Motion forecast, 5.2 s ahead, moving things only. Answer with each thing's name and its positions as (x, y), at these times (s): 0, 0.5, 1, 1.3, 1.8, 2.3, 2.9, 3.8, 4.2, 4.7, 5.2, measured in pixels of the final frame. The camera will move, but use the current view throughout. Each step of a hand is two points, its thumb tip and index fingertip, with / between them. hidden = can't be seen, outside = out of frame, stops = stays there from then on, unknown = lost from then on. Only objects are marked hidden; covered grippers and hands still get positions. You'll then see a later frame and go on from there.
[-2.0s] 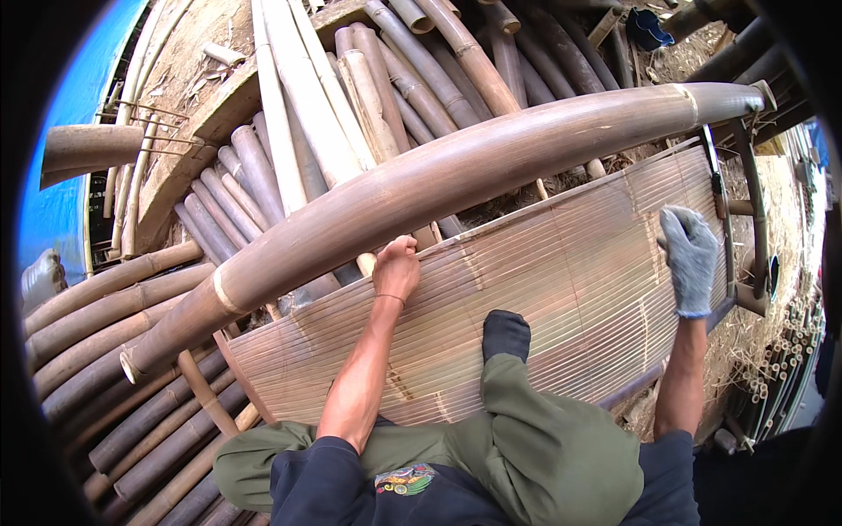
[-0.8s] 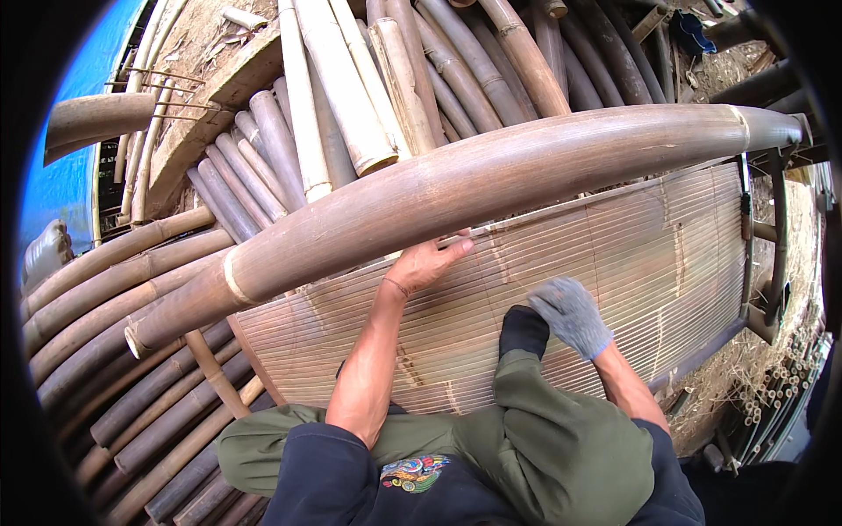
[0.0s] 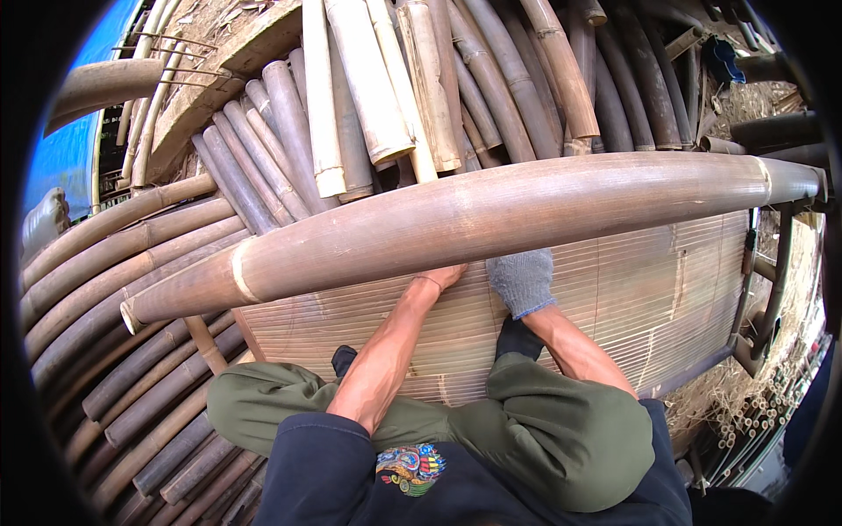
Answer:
thin red binding string: hidden hidden hidden hidden hidden (648, 232) (665, 304) (638, 264) (626, 248) (607, 256) (600, 243)
left hand: (463, 249)/(457, 230) (454, 251)/(451, 231) (478, 235)/(474, 221) (478, 238)/(473, 234) (590, 238)/(597, 229) (607, 224)/(602, 219) (620, 238)/(624, 230) (563, 206)/(558, 205) (592, 235)/(584, 231) (566, 209)/(555, 214) (570, 216)/(561, 217)
right hand: (493, 251)/(501, 251) (520, 282)/(528, 285) (485, 308)/(478, 297) (535, 317)/(537, 313) (664, 355)/(677, 347) (636, 242)/(642, 228) (654, 355)/(653, 342) (583, 202)/(576, 198) (610, 259)/(611, 249) (655, 351)/(667, 347) (597, 244)/(600, 249)

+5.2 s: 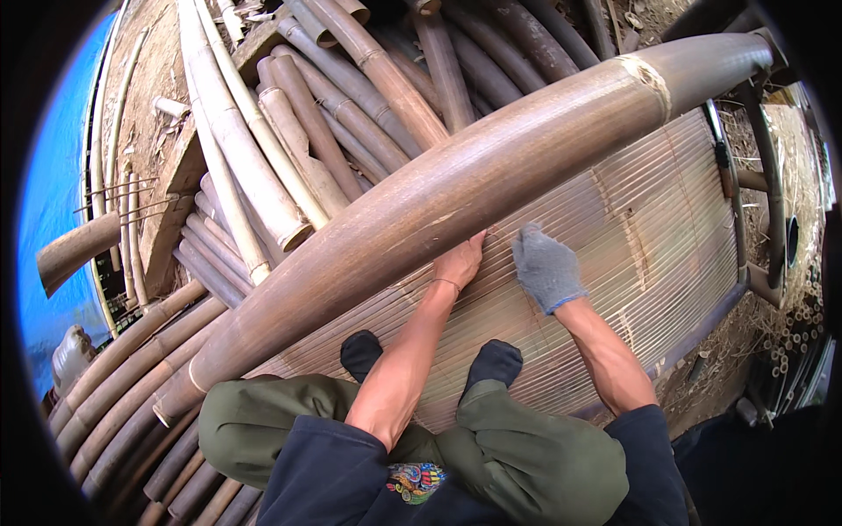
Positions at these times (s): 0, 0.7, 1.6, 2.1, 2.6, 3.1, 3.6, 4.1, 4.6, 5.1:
thin red binding string: (503, 250) (532, 257) (527, 270) (524, 276) (524, 276) hidden hidden hidden hidden hidden
left hand: (480, 225)/(478, 227) (488, 221)/(484, 232) (528, 222)/(514, 208) (638, 122)/(606, 44) (636, 134)/(611, 50) (679, 162)/(704, 144) (706, 210)/(697, 202) (640, 122)/(627, 128) (629, 125)/(615, 135) (634, 122)/(623, 127)
right hand: (516, 246)/(524, 248) (572, 230)/(574, 229) (640, 309)/(630, 314) (730, 312)/(738, 303) (684, 203)/(689, 209) (753, 230)/(750, 238) (756, 261)/(782, 226) (725, 105)/(722, 111) (640, 121)/(640, 122) (663, 119)/(663, 117)

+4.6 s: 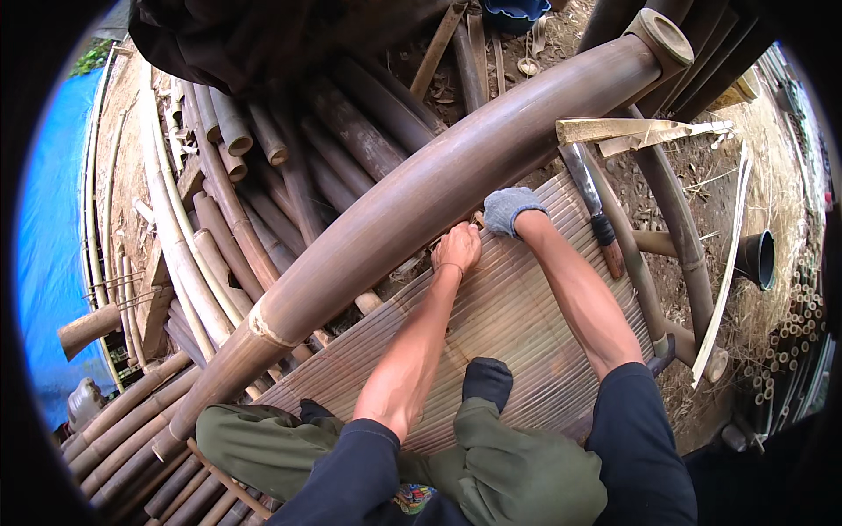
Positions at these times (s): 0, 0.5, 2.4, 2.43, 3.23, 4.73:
long thin bamboo strip: (728, 263) (728, 263) (728, 263) (728, 263) (728, 263) (683, 255)
left hand: (473, 223)/(467, 233) (472, 223)/(469, 227) (481, 236)/(477, 229) (480, 236)/(476, 229) (477, 237)/(476, 233) (682, 334)/(662, 330)
right hand: (490, 213)/(496, 211) (498, 214)/(504, 209) (504, 262)/(518, 267) (505, 266)/(519, 273) (533, 298)/(533, 298) (577, 381)/(586, 364)

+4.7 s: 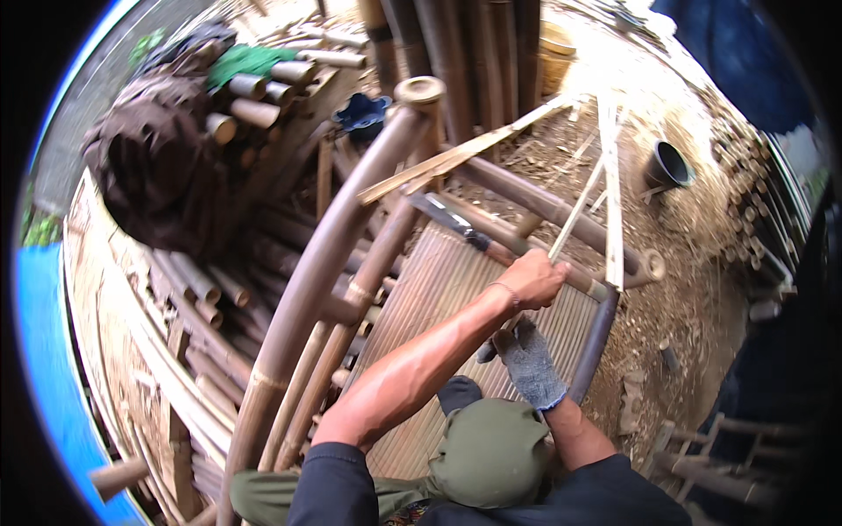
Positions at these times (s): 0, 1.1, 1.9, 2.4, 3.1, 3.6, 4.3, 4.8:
knife with brown and black handle: (463, 230) (463, 230) (463, 230) (464, 230) (526, 264) (540, 274) stops
long thin bamboo strip: (572, 220) (312, 457) (329, 413) (361, 364) (369, 351) (357, 366) (372, 360) (366, 371)
left hand: (554, 263)/(545, 274) (281, 521)/(278, 518) (307, 485)/(306, 484) (298, 482)/(300, 488) (301, 471)/(304, 479) (298, 491)/(300, 497) (351, 434)/(345, 416) (396, 295)/(397, 303)
right hand: (492, 344)/(497, 331) (399, 307)/(395, 310) (354, 353)/(362, 345) (471, 244)/(487, 230) (512, 289)/(520, 258) (388, 270)/(399, 247) (404, 263)/(416, 251) (436, 285)/(438, 269)

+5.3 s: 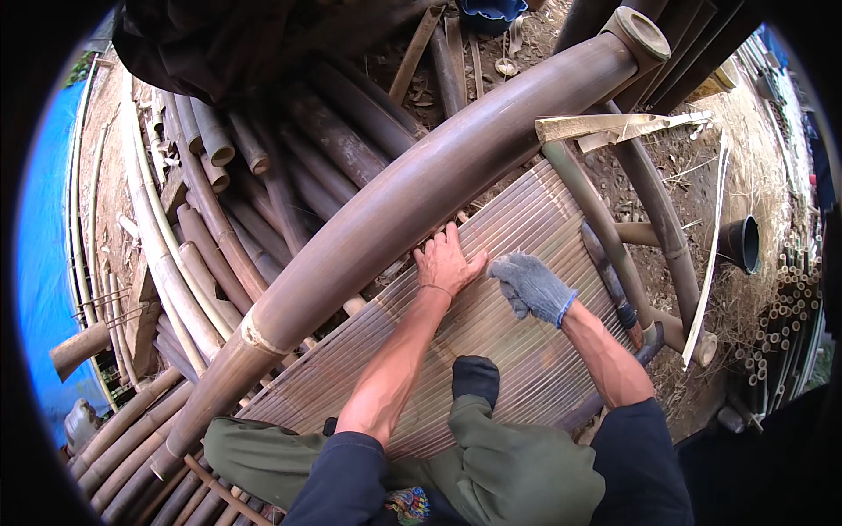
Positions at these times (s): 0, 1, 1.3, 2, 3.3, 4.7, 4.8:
long thin bamboo strip: (375, 301) hidden hidden hidden hidden hidden (337, 329)
left hand: (481, 247)/(449, 236) (469, 226)/(464, 228) (422, 218)/(422, 203) (459, 219)/(453, 228) (455, 222)/(454, 223) (497, 250)/(464, 216) (463, 267)/(446, 236)
right hand: (501, 289)/(492, 284) (474, 225)/(477, 230) (456, 211)/(464, 219) (493, 223)/(492, 209) (660, 279)/(646, 279) (549, 275)/(543, 267) (576, 261)/(566, 257)

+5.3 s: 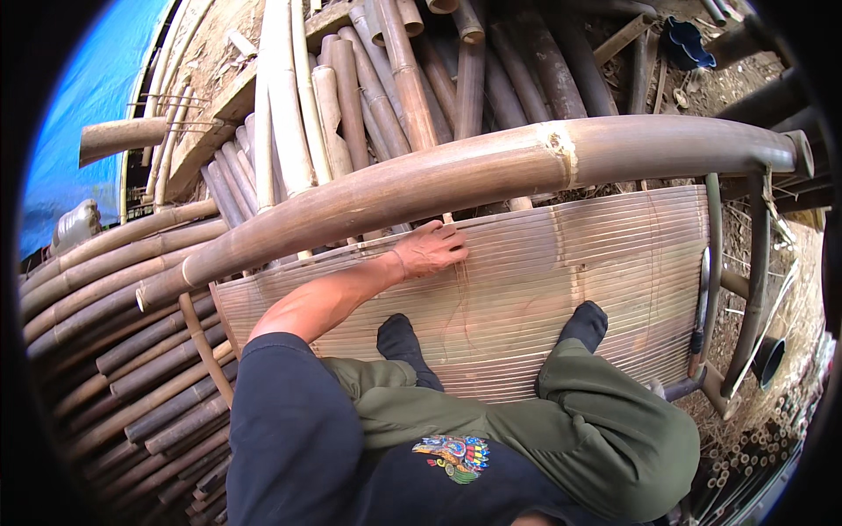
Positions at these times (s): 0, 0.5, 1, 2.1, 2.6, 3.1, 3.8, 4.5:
long thin bamboo strip: (454, 225) (454, 225) (431, 219) hidden hidden hidden hidden hidden
thin red binding string: (462, 296) (466, 303) (456, 273) hidden hidden hidden hidden hidden
left hand: (442, 256)/(459, 251) (366, 371)/(363, 369) (445, 257)/(457, 239) (455, 213)/(456, 210) (448, 226)/(449, 218) (445, 224)/(446, 215) (454, 252)/(455, 231) (455, 235)/(456, 226)
right hand: (644, 379)/(645, 374) (466, 257)/(480, 251) (465, 256)/(464, 268) (464, 209)/(468, 215) (471, 230)/(476, 228) (525, 284)/(529, 281) (467, 233)/(478, 236) (515, 212)/(508, 225)

